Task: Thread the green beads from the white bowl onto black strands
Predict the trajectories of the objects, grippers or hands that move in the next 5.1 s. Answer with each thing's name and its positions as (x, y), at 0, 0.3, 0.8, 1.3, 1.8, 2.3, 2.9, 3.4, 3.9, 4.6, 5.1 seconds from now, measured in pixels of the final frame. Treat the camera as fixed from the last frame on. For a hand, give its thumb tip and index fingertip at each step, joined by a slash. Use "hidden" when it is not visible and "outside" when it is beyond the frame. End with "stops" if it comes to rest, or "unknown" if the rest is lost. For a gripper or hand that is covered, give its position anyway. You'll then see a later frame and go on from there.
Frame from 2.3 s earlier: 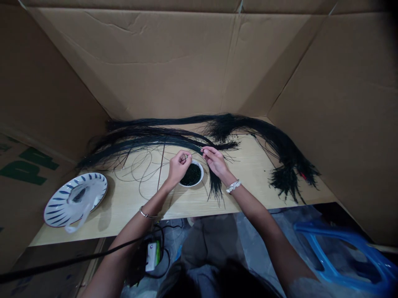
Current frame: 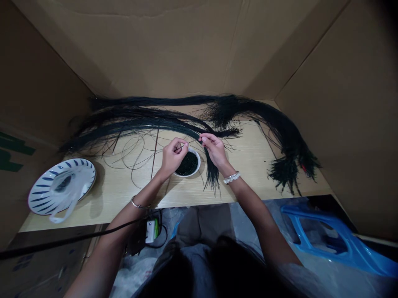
right hand: (202, 138)/(200, 136) (202, 137)/(200, 135) (202, 138)/(201, 136) (201, 139)/(200, 137) (201, 139)/(200, 137) (199, 142)/(198, 140) (198, 143)/(197, 141) (197, 144)/(196, 142) (197, 143)/(194, 145) (194, 145)/(195, 146) (194, 145)/(195, 146)

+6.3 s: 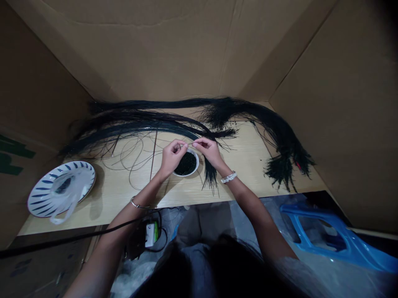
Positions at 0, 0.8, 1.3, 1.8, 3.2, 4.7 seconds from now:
right hand: (192, 145)/(192, 144) (193, 143)/(194, 143) (198, 139)/(195, 142) (190, 163)/(187, 159) (198, 139)/(193, 141) (197, 140)/(194, 140)

